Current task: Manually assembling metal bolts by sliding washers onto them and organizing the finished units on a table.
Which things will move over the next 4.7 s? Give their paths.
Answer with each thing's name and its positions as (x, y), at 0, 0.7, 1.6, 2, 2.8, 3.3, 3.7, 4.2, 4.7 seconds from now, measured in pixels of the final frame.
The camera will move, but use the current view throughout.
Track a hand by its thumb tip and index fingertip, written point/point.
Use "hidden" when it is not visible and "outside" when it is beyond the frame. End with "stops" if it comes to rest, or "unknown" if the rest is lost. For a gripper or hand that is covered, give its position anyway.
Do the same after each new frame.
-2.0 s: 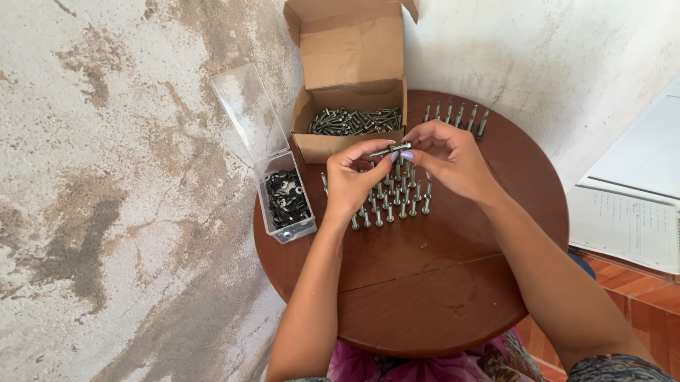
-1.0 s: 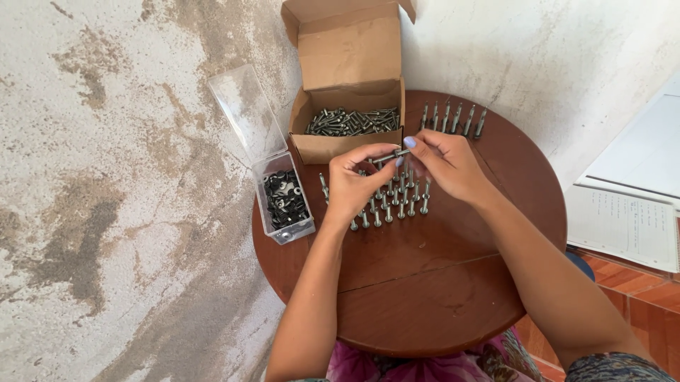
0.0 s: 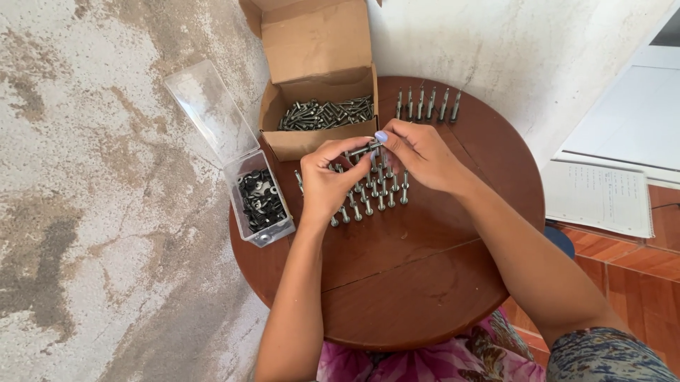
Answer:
steel bolt with washer: (363, 150) (358, 146) (363, 153) (358, 153) (379, 154) (373, 154) stops
left hand: (371, 155)/(367, 139) (366, 152)/(361, 136) (372, 159)/(368, 145) (367, 158)/(363, 145) (382, 164)/(376, 150) (371, 163)/(369, 146) (371, 163)/(372, 147) stops
right hand: (383, 134)/(382, 152) (380, 143)/(376, 135) (381, 136)/(393, 167) (381, 148)/(379, 144) (398, 131)/(396, 145) (380, 163)/(367, 162) (377, 167)/(372, 166) (377, 169)/(367, 162) (375, 174)/(378, 166)

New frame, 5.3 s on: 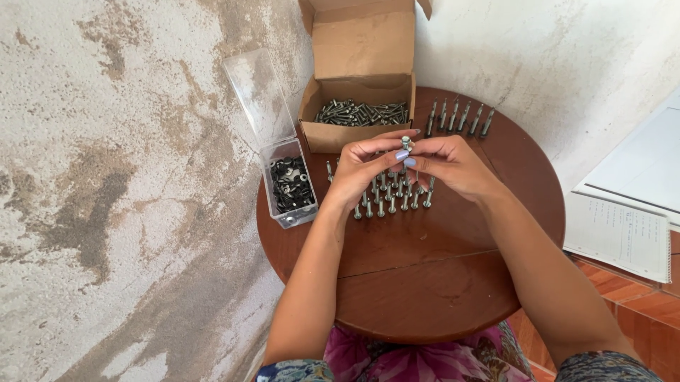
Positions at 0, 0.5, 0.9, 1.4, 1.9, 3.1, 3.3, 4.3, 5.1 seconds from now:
right hand: (405, 161)/(399, 158) (400, 173)/(409, 162) (408, 163)/(402, 163) (401, 171)/(407, 161) (406, 165)/(402, 161) (403, 174)/(408, 165) (409, 167)/(405, 166) stops

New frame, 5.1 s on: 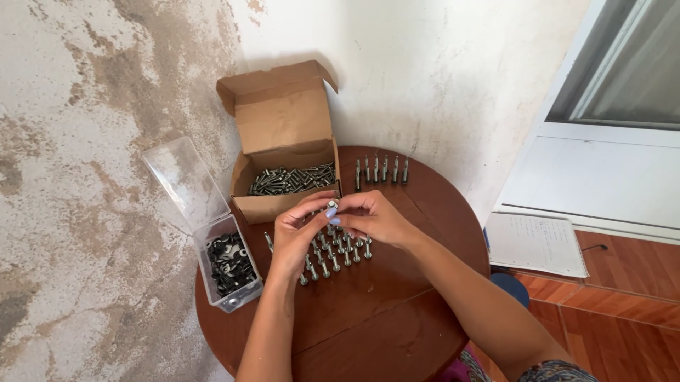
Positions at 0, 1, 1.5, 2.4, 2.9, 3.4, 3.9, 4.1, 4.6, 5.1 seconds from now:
steel bolt with washer: (333, 207) (330, 206) (322, 209) (322, 202) (369, 175) (365, 184) (366, 184) stops
left hand: (335, 212)/(334, 201) (332, 210)/(331, 198) (318, 206)/(316, 196) (316, 203)/(307, 191) (323, 210)/(320, 199) (323, 214)/(325, 205) (323, 214)/(325, 205) (323, 214)/(325, 204) (317, 212)/(318, 203) (278, 243)/(278, 228)
right hand: (334, 220)/(331, 218) (330, 222)/(330, 214) (329, 222)/(325, 222) (339, 206)/(330, 202) (375, 163)/(376, 165) (366, 179)/(367, 177) (371, 188)/(371, 182) (371, 189)/(371, 182) (376, 178)/(379, 169) (369, 225)/(365, 210)

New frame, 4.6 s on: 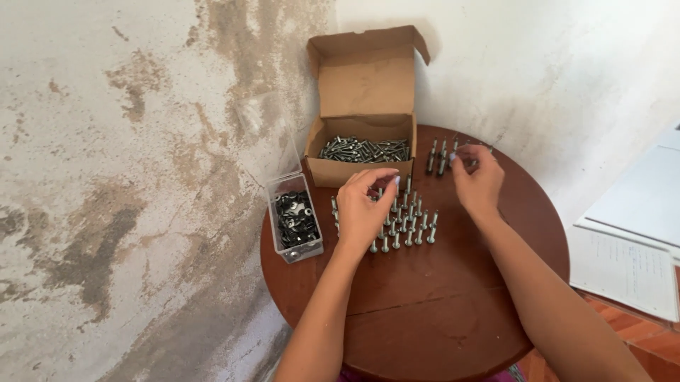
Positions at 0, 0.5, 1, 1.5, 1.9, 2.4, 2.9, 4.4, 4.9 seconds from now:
steel bolt with washer: (420, 237) (420, 237) (420, 237) (420, 237) (420, 237) (420, 237) (420, 237) (449, 115) (451, 163)
left hand: (393, 183)/(396, 174) (352, 204)/(354, 191) (376, 184)/(353, 154) (370, 180)/(355, 160) (367, 173)/(356, 162) (364, 179)/(357, 169) (364, 181)/(357, 164) (361, 172)/(360, 154) (352, 172)/(353, 152)
right hand: (455, 161)/(460, 152) (441, 206)/(439, 191) (451, 216)/(442, 203) (458, 221)/(451, 203) (456, 219)/(449, 201) (458, 222)/(449, 200) (457, 212)/(445, 193) (443, 125)/(445, 115) (456, 172)/(459, 166)

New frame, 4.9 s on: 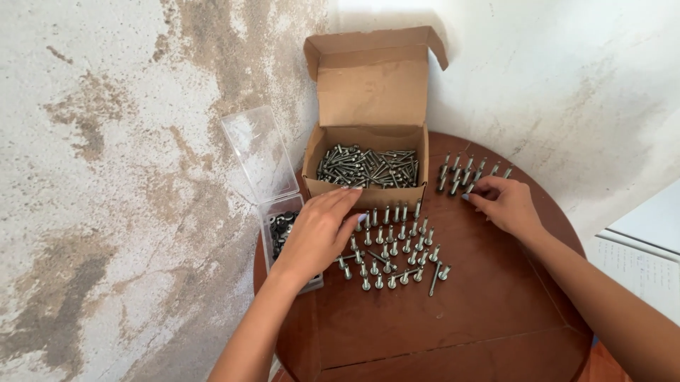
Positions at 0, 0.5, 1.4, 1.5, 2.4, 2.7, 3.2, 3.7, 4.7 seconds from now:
steel bolt: hidden hidden hidden hidden (393, 267) (383, 302) (328, 245) (333, 241) hidden
left hand: (359, 217)/(361, 190) (338, 254)/(340, 223) (320, 249)/(322, 251) (322, 244)/(324, 247) (374, 297)/(381, 294) (353, 333)/(359, 319) (290, 349)/(275, 311) outside/(292, 377) (320, 255)/(321, 255)
right hand: (474, 200)/(477, 193) (481, 201)/(483, 194) (514, 279)/(513, 264) (515, 281)/(514, 266) (483, 297)/(475, 260) (405, 306)/(378, 280) (338, 243)/(333, 238) (351, 233)/(345, 237) (442, 278)/(434, 262)

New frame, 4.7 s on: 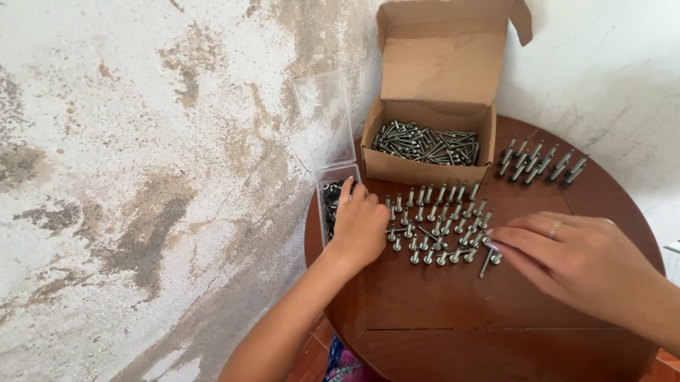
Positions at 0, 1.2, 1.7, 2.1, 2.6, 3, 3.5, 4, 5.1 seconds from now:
steel bolt: (397, 230) (397, 230) (399, 221) (395, 203) (390, 211) (390, 215) (393, 216) (397, 216) hidden
steel bolt: (486, 262) (486, 262) (486, 262) (486, 262) (486, 262) (486, 262) (486, 253) (479, 262) (519, 197)
left hand: (372, 221)/(373, 222) (378, 233)/(379, 226) (381, 223)/(379, 218) (382, 192)/(388, 189) (380, 204)/(385, 203) (383, 207)/(386, 206) (383, 207)/(386, 208) (385, 213)/(386, 210) (424, 220)/(420, 220)
right hand: (508, 249)/(501, 233) (540, 302)/(530, 284) (546, 305)/(536, 287) (547, 306)/(537, 286) (549, 310)/(540, 289) (537, 303)/(513, 276) (493, 288)/(475, 267) (491, 295)/(477, 281) (533, 202)/(529, 177)

